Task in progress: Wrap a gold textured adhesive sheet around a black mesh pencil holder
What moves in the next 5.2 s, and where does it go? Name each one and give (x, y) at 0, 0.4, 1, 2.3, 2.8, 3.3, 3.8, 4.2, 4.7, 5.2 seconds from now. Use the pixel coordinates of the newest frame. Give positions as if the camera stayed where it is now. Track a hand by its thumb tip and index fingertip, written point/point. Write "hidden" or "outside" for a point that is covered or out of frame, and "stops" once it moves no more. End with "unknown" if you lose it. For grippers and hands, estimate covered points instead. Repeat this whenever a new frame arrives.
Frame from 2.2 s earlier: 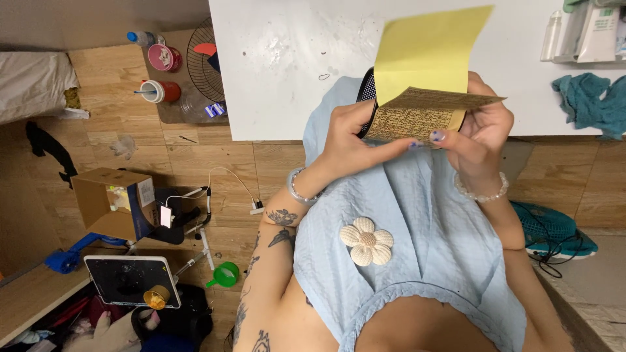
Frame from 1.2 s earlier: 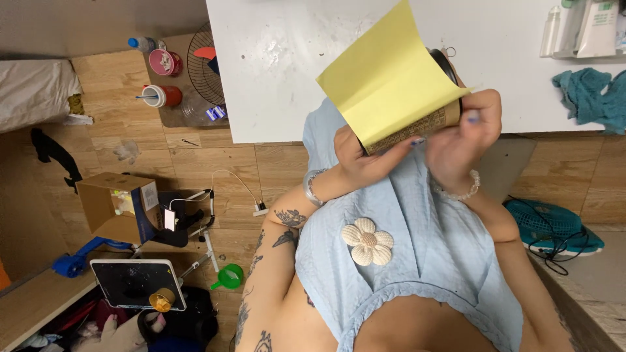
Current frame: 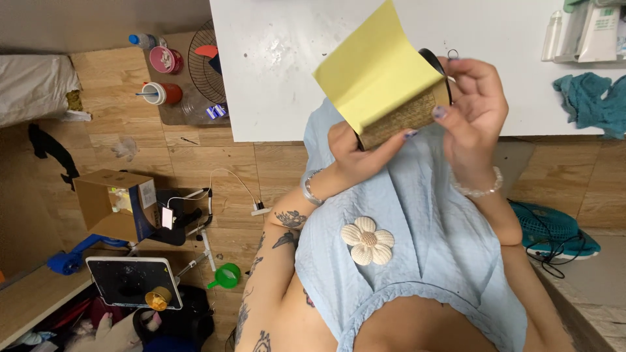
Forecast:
black mesh pencil holder: (401, 100) (412, 104) (409, 112) (395, 129) (405, 121) (403, 105) (403, 74) (404, 88) (406, 93) (438, 115)
gold textured adhesive sheet: (403, 117) (413, 126) (409, 122) (371, 159) (401, 144) (421, 102) (401, 61) (403, 69) (396, 93) (440, 111)
yellow backing paper: (378, 68) (408, 69) (403, 69) (441, 111) (425, 90) (420, 38) (365, 27) (360, 48) (354, 55) (445, 35)
left hand: (407, 132)/(376, 141) (408, 133)/(397, 122) (400, 135)/(394, 131) (390, 160)/(367, 162) (396, 150)/(398, 138) (389, 113)/(377, 135) (364, 82)/(391, 88) (365, 128)/(400, 133) (361, 139)/(377, 144) (374, 124)/(381, 126)
right hand: (434, 106)/(456, 65) (428, 132)/(440, 60) (418, 137)/(439, 76) (482, 111)/(478, 83) (419, 151)/(438, 88) (441, 99)/(430, 85) (392, 108)/(394, 80) (378, 117)/(377, 106) (411, 167)/(457, 123) (447, 150)/(495, 85)

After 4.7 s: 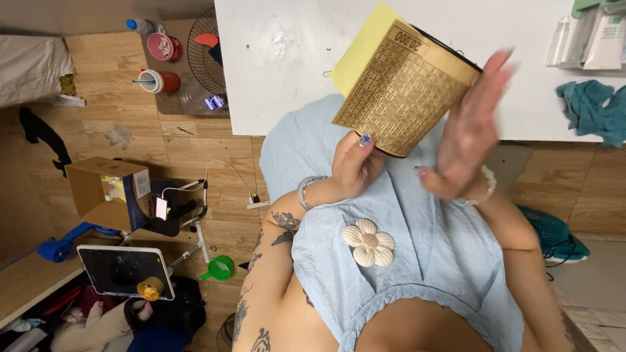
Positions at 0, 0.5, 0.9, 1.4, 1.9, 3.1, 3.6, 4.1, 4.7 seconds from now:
black mesh pencil holder: (416, 90) (448, 114) (447, 104) (427, 129) (416, 117) (418, 163) (400, 108) (388, 99) (401, 121)
gold textured adhesive sheet: (406, 90) (451, 110) (465, 118) hidden hidden (408, 191) (397, 131) (394, 121) (418, 147)
yellow backing paper: (364, 49) (460, 31) (519, 47) (458, 112) (435, 143) (466, 113) (459, 52) (435, 49) (435, 49)
left hand: (368, 137)/(383, 142) (384, 122)/(390, 124) (401, 113)/(405, 117) (394, 160)/(379, 154) (394, 160)/(378, 160) (407, 196)/(366, 175) (392, 143)/(394, 133) (390, 130)/(388, 120) (414, 155)/(405, 161)
right hand: (419, 167)/(472, 123) (455, 150)/(507, 85) (429, 144)/(466, 123) (425, 137)/(459, 105) (432, 150)/(450, 94) (468, 102)/(472, 78) (461, 59)/(471, 61) (425, 127)/(442, 75) (452, 117)/(460, 98)

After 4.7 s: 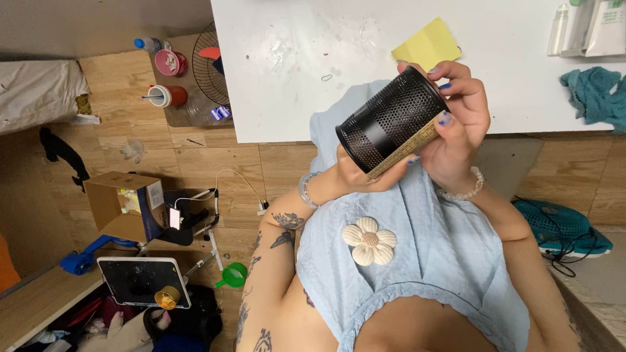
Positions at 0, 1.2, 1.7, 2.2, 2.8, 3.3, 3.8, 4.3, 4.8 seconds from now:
black mesh pencil holder: (391, 121) (402, 118) (402, 120) (402, 120) (404, 123) (417, 115) (415, 101) (389, 75) (410, 82)
gold textured adhesive sheet: (409, 147) (403, 142) (402, 145) (401, 144) (404, 150) (416, 143) (414, 116) (389, 90) (401, 114)
left hand: (407, 154)/(399, 161) (397, 140)/(390, 136) (396, 142)/(393, 135) (394, 141)/(391, 134) (399, 146)/(396, 135) (391, 143)/(391, 146) (350, 107)/(373, 110) (397, 90)/(378, 34) (367, 77)/(386, 46)
right hand: (438, 115)/(445, 96) (400, 146)/(423, 102) (400, 147)/(424, 109) (405, 156)/(424, 101) (441, 127)/(431, 111) (432, 148)/(455, 100) (439, 119)/(447, 85) (421, 105)/(429, 69) (413, 102)/(432, 38)

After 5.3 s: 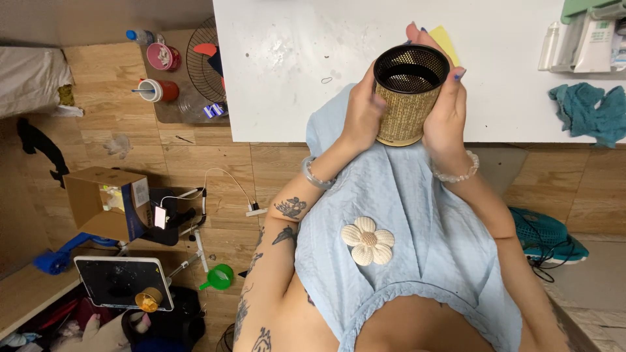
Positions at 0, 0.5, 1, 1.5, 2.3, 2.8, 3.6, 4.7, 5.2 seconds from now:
black mesh pencil holder: (408, 90) (408, 88) (409, 171) (415, 166) (423, 169) (454, 130) (422, 111) (406, 92) (405, 91)
gold textured adhesive sheet: (404, 113) (396, 123) (386, 151) (374, 185) (394, 140) (410, 133) (409, 149) (413, 125) (413, 123)
left hand: (390, 100)/(396, 57) (370, 90)/(386, 61) (372, 141)/(403, 148) (367, 165)/(419, 167) (393, 80)/(453, 115) (414, 131)/(441, 80) (418, 152)/(380, 87) (412, 126)/(361, 78) (412, 125)/(361, 84)
right hand: (461, 67)/(416, 38) (429, 113)/(449, 50) (468, 159)/(440, 155) (487, 194)/(465, 155) (446, 260)/(401, 195) (552, 115)/(498, 95) (426, 153)/(420, 147) (460, 119)/(455, 96) (463, 104)/(458, 98)

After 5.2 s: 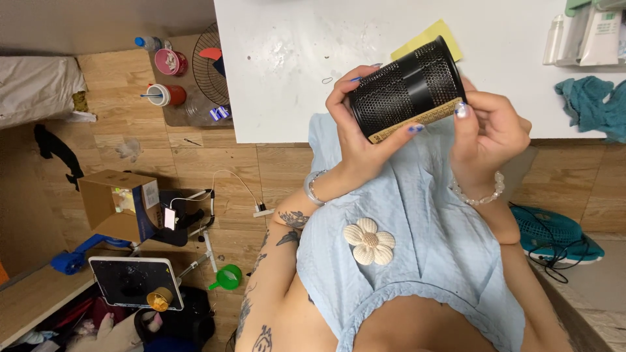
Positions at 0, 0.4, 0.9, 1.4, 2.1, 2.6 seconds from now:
black mesh pencil holder: (406, 90) (412, 99) (423, 111) (427, 128) (419, 147) (416, 139)
gold textured adhesive sheet: (415, 121) (413, 118) (419, 121) (420, 135) (409, 159) (405, 152)
left hand: (413, 124)/(360, 83) (403, 117)/(377, 82) (407, 112)/(399, 96) (400, 114)/(425, 130) (400, 122)/(439, 159) (385, 122)/(427, 156)
right hand: (465, 102)/(460, 95) (463, 122)/(458, 93) (468, 140)/(465, 110) (476, 148)/(465, 130) (481, 147)/(463, 146) (448, 151)/(457, 147)

